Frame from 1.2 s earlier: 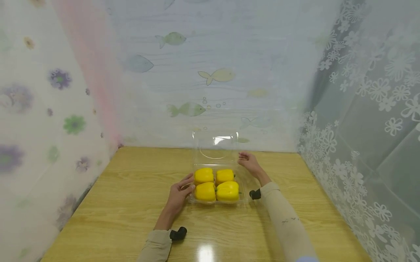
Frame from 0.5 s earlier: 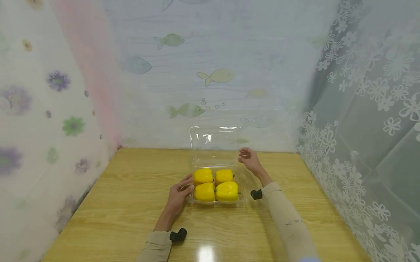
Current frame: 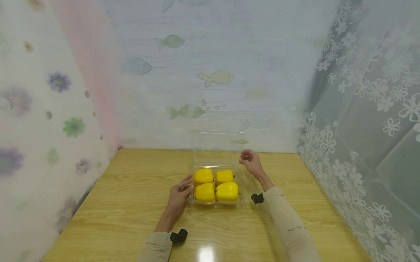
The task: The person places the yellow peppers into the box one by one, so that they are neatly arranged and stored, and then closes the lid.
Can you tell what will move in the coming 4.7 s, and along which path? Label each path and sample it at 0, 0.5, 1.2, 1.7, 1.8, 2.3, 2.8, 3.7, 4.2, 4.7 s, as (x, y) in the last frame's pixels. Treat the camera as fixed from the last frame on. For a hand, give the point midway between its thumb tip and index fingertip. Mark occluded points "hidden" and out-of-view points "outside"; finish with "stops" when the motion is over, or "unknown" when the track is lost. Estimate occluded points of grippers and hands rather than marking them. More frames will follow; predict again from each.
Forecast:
clear plastic clamshell box: (216, 173) (216, 174) (216, 177) (217, 179) (217, 180) (216, 184) stops
left hand: (192, 182) (192, 183) (192, 183) (191, 181) (190, 181) (185, 178) (186, 180) (190, 191) stops
right hand: (238, 157) (238, 158) (242, 158) (242, 164) (242, 164) (242, 172) (242, 179) (243, 191) stops

